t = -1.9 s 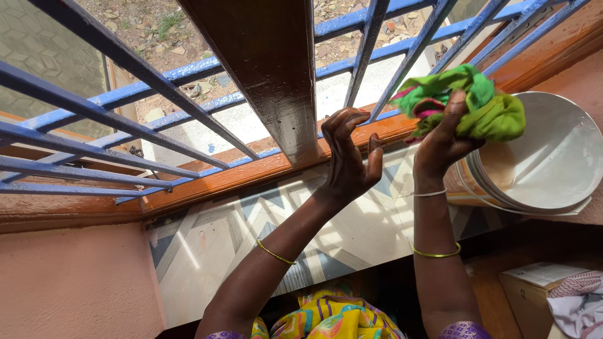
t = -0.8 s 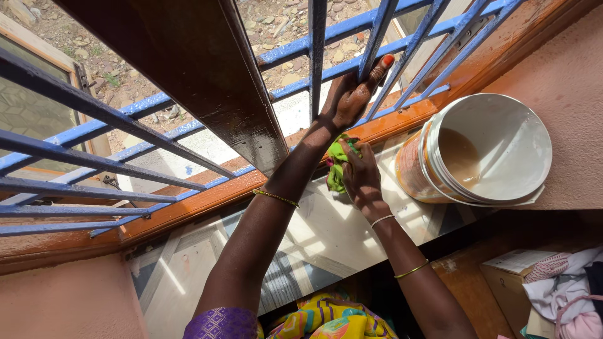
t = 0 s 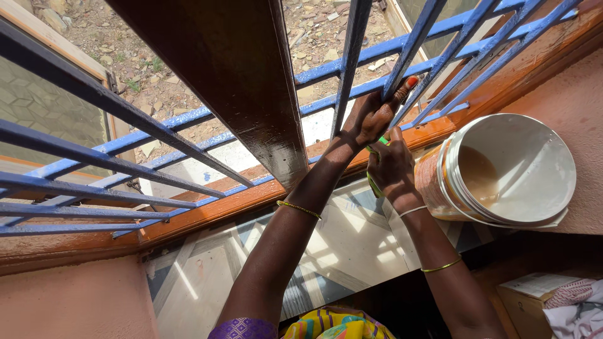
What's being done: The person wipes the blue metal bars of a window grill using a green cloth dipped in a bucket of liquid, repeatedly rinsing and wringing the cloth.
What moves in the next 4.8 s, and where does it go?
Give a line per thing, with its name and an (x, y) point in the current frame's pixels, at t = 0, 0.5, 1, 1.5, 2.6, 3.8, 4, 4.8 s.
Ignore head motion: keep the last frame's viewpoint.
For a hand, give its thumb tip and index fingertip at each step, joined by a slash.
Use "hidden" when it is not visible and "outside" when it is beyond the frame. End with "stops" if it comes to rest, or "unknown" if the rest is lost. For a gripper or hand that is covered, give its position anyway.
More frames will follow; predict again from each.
green cloth with pink trim: (378, 162) (380, 166) (349, 166) (326, 175) (383, 165) (456, 224) (413, 239) (396, 174)
white plastic bucket with orange label: (499, 173) (499, 173) (499, 173) (499, 173) (499, 173) (468, 191) (419, 207) (367, 230)
left hand: (400, 94)/(398, 103) (394, 100)/(403, 88) (335, 157)/(338, 132) (369, 162)/(333, 130) (346, 128)/(330, 111) (423, 222)/(420, 187) (383, 235)/(377, 201) (375, 183)/(379, 153)
right hand: (376, 152)/(369, 148) (378, 157)/(374, 150) (348, 176)/(342, 158) (313, 183)/(317, 169) (352, 173)/(348, 165) (427, 234)/(421, 217) (392, 244)/(382, 228) (397, 191)/(406, 151)

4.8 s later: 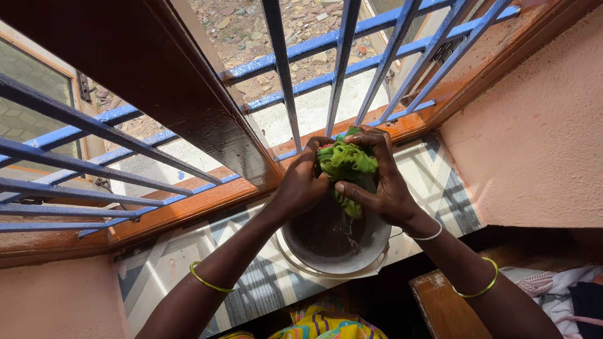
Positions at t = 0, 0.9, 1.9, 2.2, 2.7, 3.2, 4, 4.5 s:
green cloth with pink trim: (349, 168) (402, 134) (337, 121) (293, 141) (319, 131) (292, 146) (285, 151) (289, 138)
left hand: (330, 177)/(335, 146) (403, 117)/(405, 105) (423, 70)/(440, 52) (417, 71)/(434, 52) (420, 73)/(426, 68) (414, 120)/(407, 89) (260, 176)/(228, 179) (270, 167)/(253, 142)
right hand: (346, 185)/(353, 144) (382, 137)/(387, 117) (359, 132)/(366, 112) (325, 156)/(324, 133) (333, 152)/(326, 133) (312, 156)/(300, 141) (292, 156)/(274, 148) (287, 138)/(290, 133)

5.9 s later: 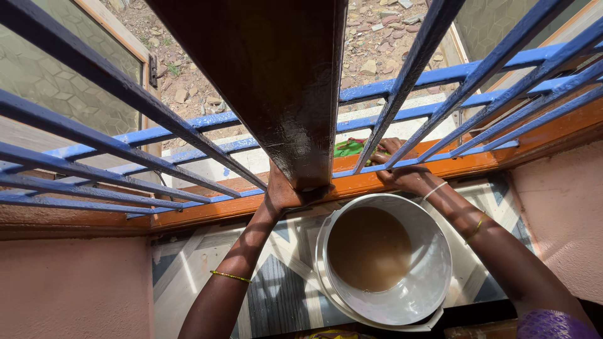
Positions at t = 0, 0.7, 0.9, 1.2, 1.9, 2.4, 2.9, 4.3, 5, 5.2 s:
green cloth with pink trim: (356, 149) (433, 141) (417, 144) (470, 181) (486, 154) (501, 184) (487, 162) (497, 163) stops
left hand: (330, 190)/(317, 165) (324, 219)/(303, 211) (425, 225)/(400, 209) (470, 178)/(480, 171) (478, 132)/(491, 119) (487, 145)/(492, 121) (484, 150)/(468, 131) (479, 138)/(482, 127) (490, 141)/(492, 124) (488, 141)/(484, 127)
right hand: (379, 167)/(370, 158) (429, 157)/(424, 142) (413, 163)/(409, 155) (464, 183)/(463, 173) (462, 163)/(469, 158) (528, 189)/(526, 184) (454, 157)/(459, 149) (461, 153)/(459, 147) (458, 146)/(459, 136) (458, 158)/(462, 151)

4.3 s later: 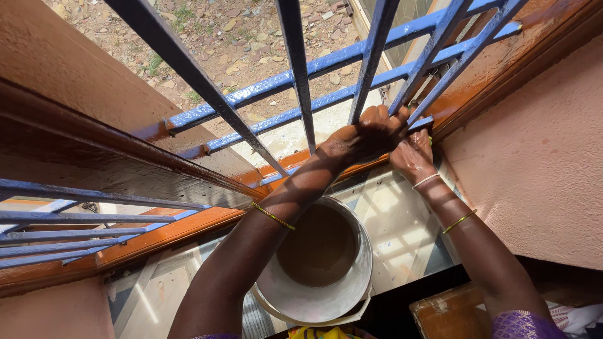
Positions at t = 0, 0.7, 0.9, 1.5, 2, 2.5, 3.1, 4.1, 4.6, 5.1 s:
green cloth with pink trim: (426, 139) (426, 137) (425, 139) (425, 145) (416, 134) (411, 152) (510, 183) (431, 185) (465, 181) (416, 200)
white plastic bucket with orange label: (313, 260) (313, 260) (313, 260) (313, 260) (313, 260) (313, 260) (378, 224) (436, 200) stops
left hand: (394, 122)/(395, 111) (403, 124)/(401, 107) (403, 123)/(396, 110) (406, 124)/(397, 112) (401, 122)/(392, 113) (363, 227)/(372, 196) (414, 184)/(422, 173) (435, 161)/(457, 142) (443, 181)/(476, 157) (428, 175)/(456, 144)
right hand: (392, 136)/(389, 130) (385, 130)/(385, 120) (391, 140)/(394, 133) (391, 138)/(396, 135) (404, 144)/(404, 145) (420, 162)/(410, 146) (512, 176)/(530, 156) (408, 201)/(409, 193) (487, 187)/(493, 178) (436, 198)/(446, 193)

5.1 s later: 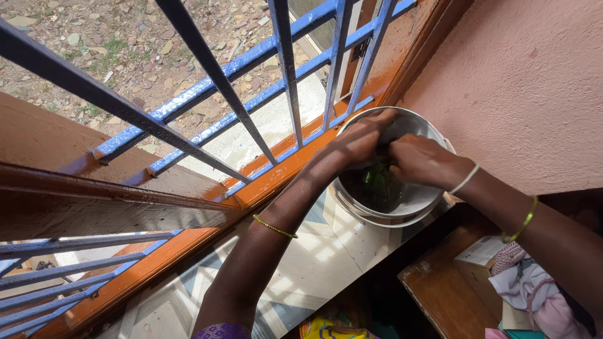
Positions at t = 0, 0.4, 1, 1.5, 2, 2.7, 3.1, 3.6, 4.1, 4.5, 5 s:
green cloth with pink trim: (380, 177) (404, 136) (414, 143) (415, 134) (398, 130) (394, 133) (391, 135) (409, 144) (425, 151) (435, 156) (444, 151)
left hand: (383, 151)/(398, 119) (390, 167)/(409, 111) (403, 139)/(432, 111) (409, 187)/(385, 91) (395, 161)/(400, 147) (389, 156)/(395, 124) (391, 158)/(382, 142) (381, 160)/(383, 156) (411, 151)/(410, 149) (429, 160)/(423, 147) (427, 142)/(433, 108)
right hand: (396, 170)/(403, 164) (424, 127)/(420, 126) (397, 171)/(405, 124) (427, 128)/(407, 107) (412, 155)/(431, 110) (386, 174)/(387, 155) (402, 149)/(389, 113) (396, 173)/(404, 170) (418, 176)/(422, 175) (430, 177)/(433, 177) (438, 178)/(437, 139)

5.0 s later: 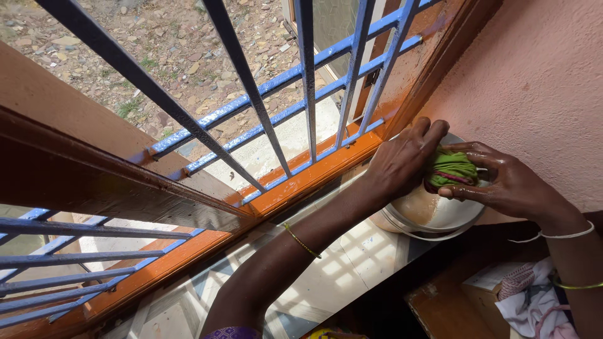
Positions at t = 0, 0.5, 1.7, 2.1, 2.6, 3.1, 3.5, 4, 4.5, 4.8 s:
green cloth with pink trim: (452, 170) outside outside (464, 24) outside outside (341, 60) (326, 30) outside (297, 105)
left hand: (436, 160)/(444, 128) (314, 45)/(328, 10) (247, 8)/outside (251, 12)/outside (244, 9)/outside (240, 8)/outside (232, 3)/outside (246, 20)/(265, 28) (255, 63)/(213, 8) (185, 51)/outside
right hand: (445, 196)/(447, 158) outside outside (421, 33)/(450, 3) unknown

